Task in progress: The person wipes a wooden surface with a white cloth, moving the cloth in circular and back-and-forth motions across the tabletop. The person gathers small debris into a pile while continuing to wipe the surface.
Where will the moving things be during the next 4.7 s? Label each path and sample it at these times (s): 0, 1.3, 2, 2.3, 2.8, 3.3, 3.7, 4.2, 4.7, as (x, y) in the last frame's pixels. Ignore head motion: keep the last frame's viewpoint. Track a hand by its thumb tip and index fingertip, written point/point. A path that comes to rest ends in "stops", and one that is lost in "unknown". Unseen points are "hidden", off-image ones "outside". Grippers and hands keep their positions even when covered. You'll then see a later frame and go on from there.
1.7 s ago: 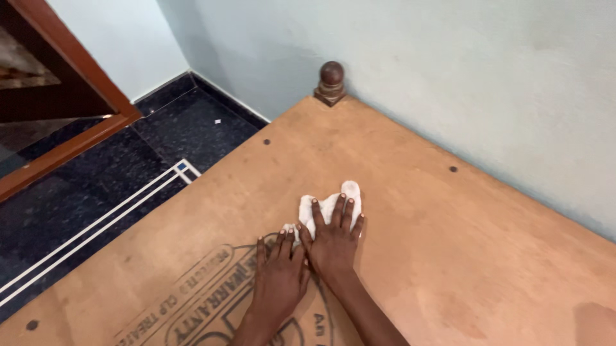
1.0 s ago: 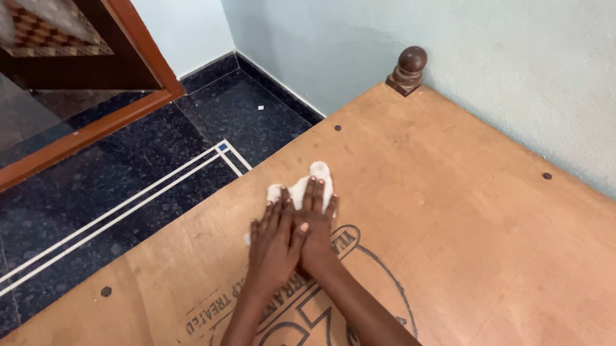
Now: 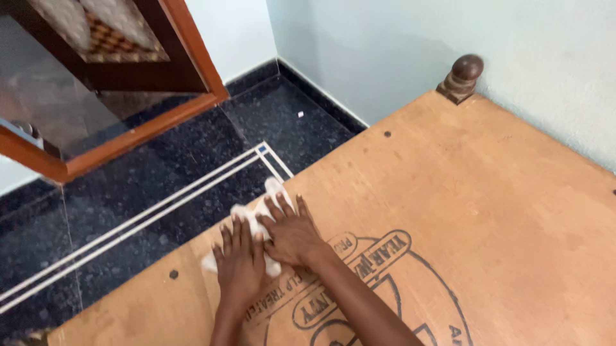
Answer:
white cloth: (254, 224) (275, 240) (357, 231) (379, 229) (403, 236) (421, 233) (450, 238) (504, 248) (554, 244)
left hand: (260, 237)/(242, 219) (290, 256)/(262, 236) (373, 252)/(345, 227) (406, 258)/(369, 223) (453, 277)/(410, 229) (472, 275)/(427, 224) (502, 287)/(457, 231) (563, 307)/(514, 243) (614, 300)/(567, 237)
right hand: (263, 240)/(258, 211) (281, 241)/(274, 220) (366, 235)/(355, 212) (387, 228)/(375, 208) (405, 226)/(407, 196) (423, 221)/(424, 194) (450, 229)/(451, 202) (502, 239)/(503, 211) (550, 234)/(554, 206)

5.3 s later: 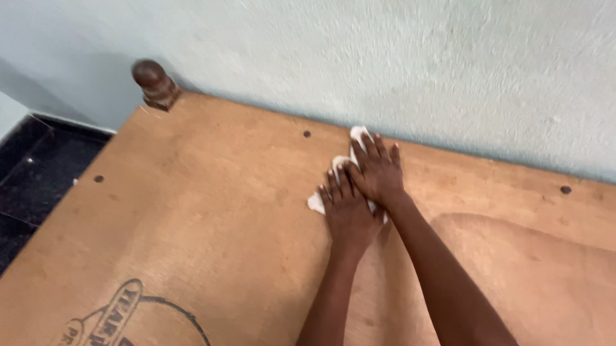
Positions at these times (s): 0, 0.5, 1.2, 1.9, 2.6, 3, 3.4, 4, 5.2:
white cloth: (348, 176) (355, 203) (356, 193) (354, 196) (477, 213) (573, 228) outside outside (613, 253)
left hand: (383, 202)/(346, 164) (388, 246)/(363, 193) (382, 234)/(361, 193) (380, 222)/(354, 188) (515, 252)/(487, 205) outside/(585, 217) outside outside (615, 262)/(609, 234)
right hand: (349, 165)/(356, 140) (358, 190)/(366, 166) (350, 184)/(359, 161) (351, 182)/(357, 157) (479, 201)/(482, 173) (574, 215)/(574, 183) outside outside (562, 284)/(609, 262)

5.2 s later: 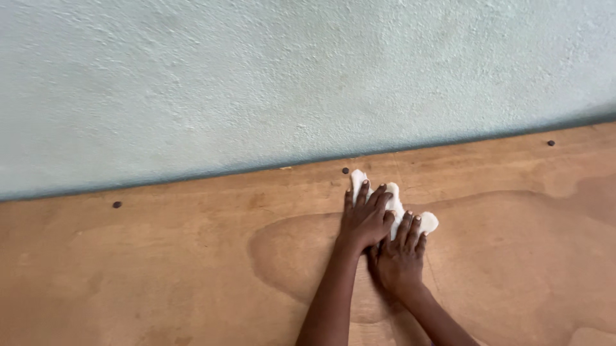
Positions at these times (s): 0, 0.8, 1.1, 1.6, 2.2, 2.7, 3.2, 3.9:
white cloth: (392, 207) (308, 218) (276, 214) (233, 232) (193, 247) (201, 252) (193, 249) (154, 285)
left hand: (391, 214)/(388, 193) (308, 227)/(306, 205) (276, 221)/(272, 201) (226, 227)/(230, 214) (188, 253)/(188, 231) (186, 246)/(172, 226) (177, 246)/(157, 229) (139, 285)/(124, 262)
right hand: (371, 244)/(392, 214) (288, 260)/(310, 227) (256, 260)/(278, 223) (206, 274)/(228, 235) (196, 262)/(200, 230) (197, 269)/(195, 238) (192, 265)/(190, 236) (142, 307)/(142, 272)

